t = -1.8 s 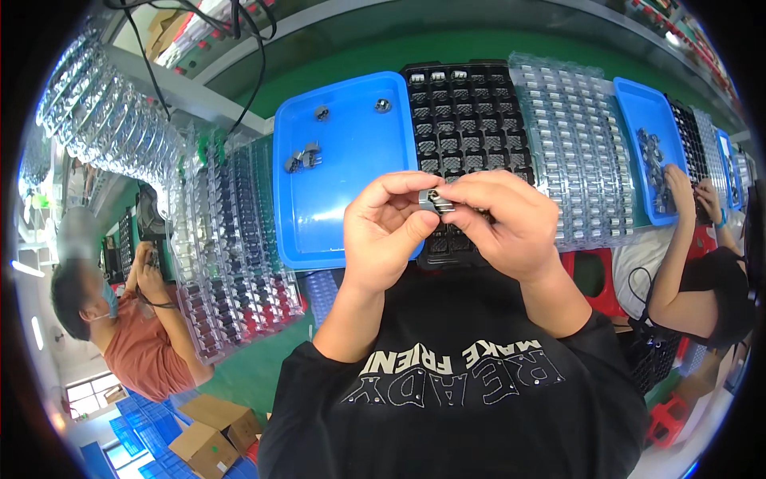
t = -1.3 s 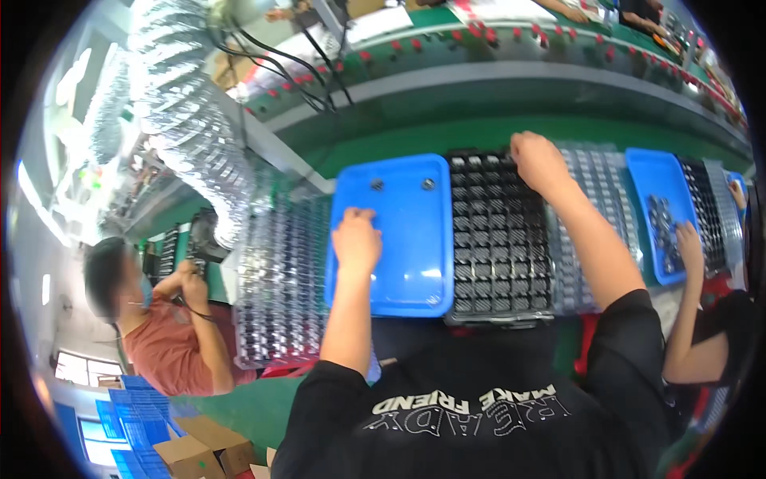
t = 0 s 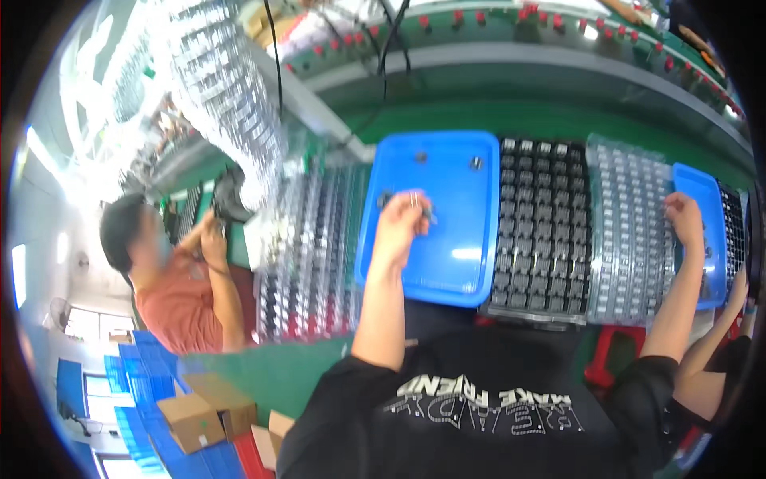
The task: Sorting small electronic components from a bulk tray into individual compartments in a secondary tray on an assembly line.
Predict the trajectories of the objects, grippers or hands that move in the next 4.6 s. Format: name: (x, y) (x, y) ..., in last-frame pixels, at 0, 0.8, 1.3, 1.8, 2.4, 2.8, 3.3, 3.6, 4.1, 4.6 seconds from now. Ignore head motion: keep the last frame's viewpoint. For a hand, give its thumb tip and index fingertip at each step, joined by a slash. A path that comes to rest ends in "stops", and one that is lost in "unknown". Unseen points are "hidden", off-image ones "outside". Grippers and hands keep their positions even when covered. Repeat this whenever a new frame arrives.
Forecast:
grey round component with metal pins: (421, 211) (493, 241) (504, 269) (511, 257) (560, 188) (580, 154) stops
grey round component with metal pins: (408, 195) (408, 195) (408, 195) (408, 195) (460, 232) (442, 228) (465, 223) (474, 236) (489, 252) (489, 254)
small silver cylinder: hidden (553, 245) (513, 273) (514, 257) hidden hidden hidden hidden hidden hidden
small silver cylinder: hidden hidden hidden hidden hidden hidden hidden (635, 203) (499, 257) (497, 258)
left hand: (418, 205)/(423, 194) (495, 255)/(492, 212) (509, 285)/(493, 199) (510, 269)/(504, 208) (455, 239)/(457, 226) (441, 231)/(453, 219) (467, 233)/(469, 194) (466, 235)/(485, 224) (483, 252)/(500, 232) (489, 254)/(498, 239)
right hand: (670, 208)/(669, 204) (550, 257)/(551, 235) (508, 285)/(513, 260) (519, 267)/(525, 257) (575, 148)/(575, 145) (663, 214)/(671, 211) (676, 220)/(675, 214) (637, 207)/(637, 196) (494, 270)/(503, 245) (492, 267)/(500, 250)

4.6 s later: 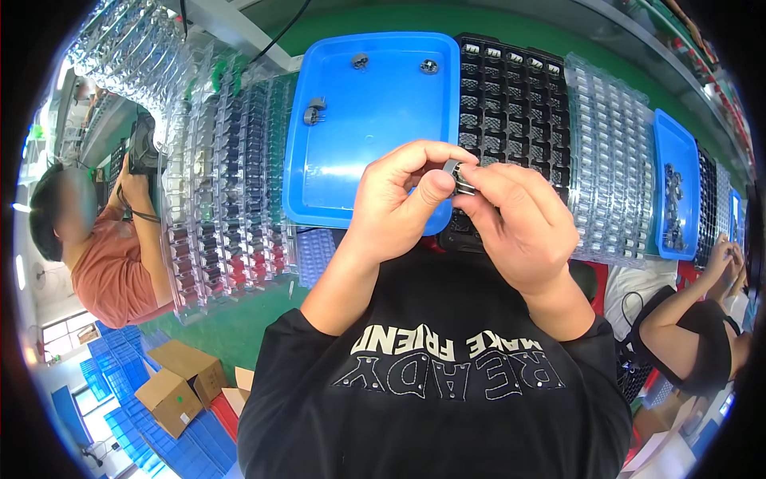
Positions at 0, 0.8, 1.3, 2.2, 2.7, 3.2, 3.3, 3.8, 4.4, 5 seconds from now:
grey round component with metal pins: (457, 176) hidden hidden (558, 87) stops
grey round component with metal pins: (311, 115) hidden hidden (323, 134) (328, 123) (323, 134) (339, 147) (443, 146) (452, 156) (481, 154)
grey round component with metal pins: (317, 104) hidden hidden (362, 134) (390, 130) stops
small silver cylinder: hidden hidden hidden hidden hidden hidden hidden (493, 159) (461, 157) (490, 151)
left hand: (455, 176)/(465, 156) (324, 95)/(320, 78) (325, 115)/(326, 100) (333, 132)/(332, 126) (332, 131)/(336, 117) (333, 143)/(326, 117) (344, 140)/(346, 116) (438, 153)/(444, 119) (439, 165)/(445, 125) (484, 173)/(475, 114)
right hand: (459, 193)/(472, 171) (571, 88)/(569, 86) (557, 90)/(559, 85) (613, 253)/(626, 251) (617, 245)/(623, 242) (620, 251)/(625, 242) (627, 241)/(630, 234) (496, 171)/(500, 144) (454, 168)/(465, 137) (500, 162)/(507, 156)

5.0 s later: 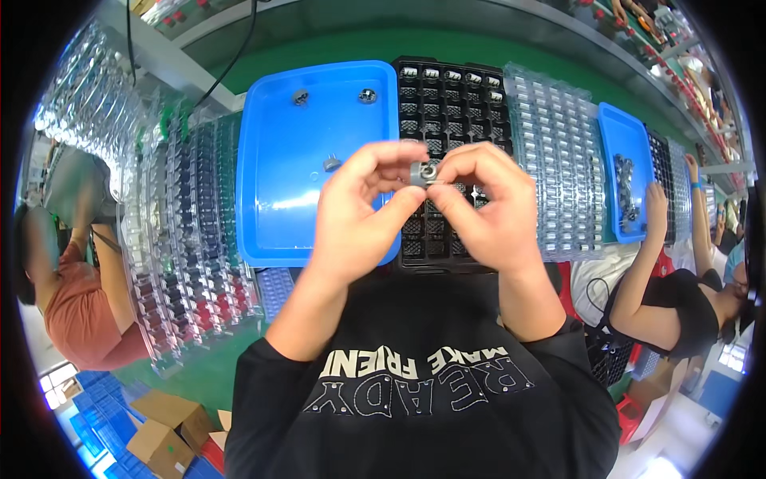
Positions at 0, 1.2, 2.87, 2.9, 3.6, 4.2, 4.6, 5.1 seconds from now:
grey round component with metal pins: (424, 174) hidden (478, 91) stops
grey round component with metal pins: (332, 164) (332, 164) (332, 164) (332, 164) (347, 184) (385, 173) (418, 211) (420, 218)
small silver cylinder: hidden hidden hidden hidden hidden (499, 181) (428, 217) (426, 223)
right hand: (441, 182)/(448, 175) (490, 91)/(495, 90) (559, 201)/(567, 181) (565, 193)/(573, 174) (595, 174)/(597, 167) (504, 188)/(502, 170) (424, 230)/(431, 199) (426, 230)/(423, 205)

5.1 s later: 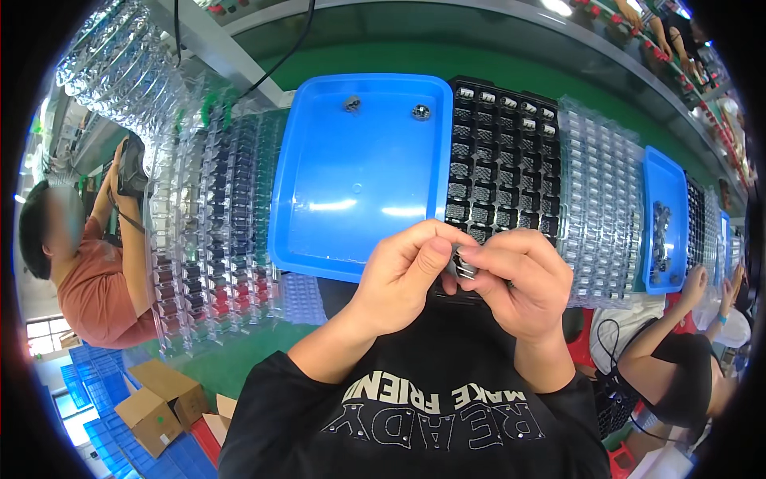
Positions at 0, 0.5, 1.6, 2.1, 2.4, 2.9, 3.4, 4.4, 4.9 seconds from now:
grey round component with metal pins: (463, 263) (472, 274) (549, 151) stops
grey round component with metal pins: (420, 111) (420, 111) (399, 120) (418, 163) (435, 204) (459, 260) (451, 277) (539, 147) (530, 146)
grey round component with metal pins: (352, 104) (352, 104) (352, 104) (352, 104) (352, 104) (352, 104) (352, 104) (336, 118) (326, 126)
small silver cylinder: hidden hidden hidden hidden hidden (472, 263) (461, 282) hidden hidden
left hand: (445, 237)/(470, 249) (458, 250)/(479, 251) (401, 131)/(398, 119) (387, 194)/(397, 186) (433, 219)/(429, 183) (456, 284)/(457, 240) (450, 302)/(452, 256) (362, 102)/(354, 89) (356, 125)/(355, 122)
right hand: (466, 273)/(468, 249) (472, 280)/(482, 261) (591, 173)/(595, 161) (637, 225)/(637, 218) (634, 212)/(632, 206) (464, 278)/(478, 252) (453, 301)/(458, 268) (544, 149)/(546, 146) (622, 220)/(633, 213)

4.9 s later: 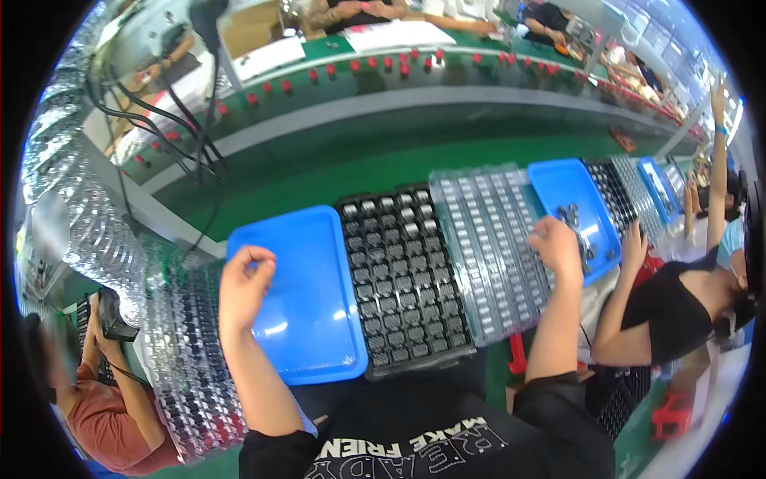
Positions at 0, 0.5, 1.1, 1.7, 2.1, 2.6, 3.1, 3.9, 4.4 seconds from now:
grey round component with metal pins: (253, 266) (302, 287) (358, 305) (362, 322) (365, 321) (445, 243) (434, 239) stops
small silver cylinder: hidden hidden (397, 300) (371, 321) (368, 321) hidden hidden hidden hidden
left hand: (274, 260)/(272, 257) (299, 295)/(300, 267) (338, 304)/(359, 285) (354, 323)/(364, 299) (367, 331)/(362, 305) (327, 384)/(315, 354) (323, 378)/(314, 353) (349, 355)/(333, 332) (314, 343)/(310, 325)
right hand: (529, 241)/(537, 229) (545, 248)/(544, 243) (406, 304)/(402, 291) (370, 332)/(366, 313) (377, 330)/(384, 322) (454, 240)/(457, 237) (462, 266)/(462, 249) (467, 345)/(472, 328) (464, 252)/(468, 232)

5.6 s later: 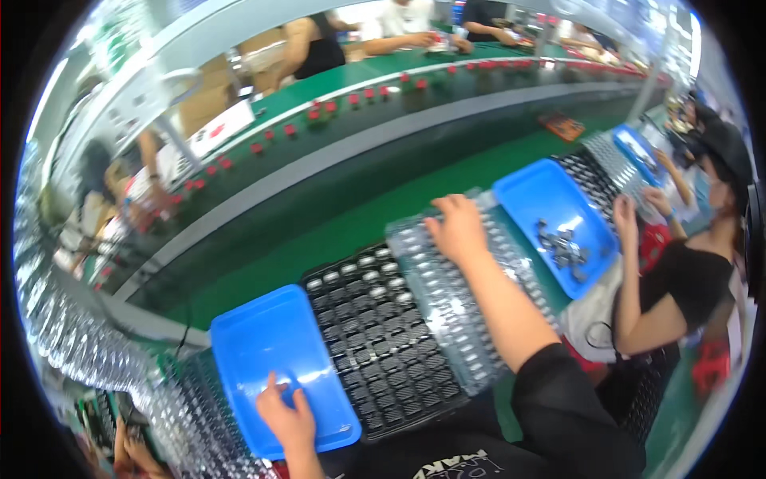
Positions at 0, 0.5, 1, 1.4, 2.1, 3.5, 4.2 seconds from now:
orange fixture board with components: (561, 126) (561, 126) (561, 126) (561, 126) (510, 113) (381, 166) (169, 380)
left hand: (297, 395)/(277, 377) (295, 391)/(284, 380) (296, 395)/(286, 383) (295, 400)/(286, 386) (300, 400)/(290, 385) (307, 398)/(291, 381) (314, 374)/(250, 353)
right hand: (431, 221)/(438, 204) (434, 211)/(442, 197) (513, 156)/(533, 138) (513, 153)/(533, 119) (488, 142)/(509, 119) (434, 162)/(433, 161) (359, 233)/(354, 222)

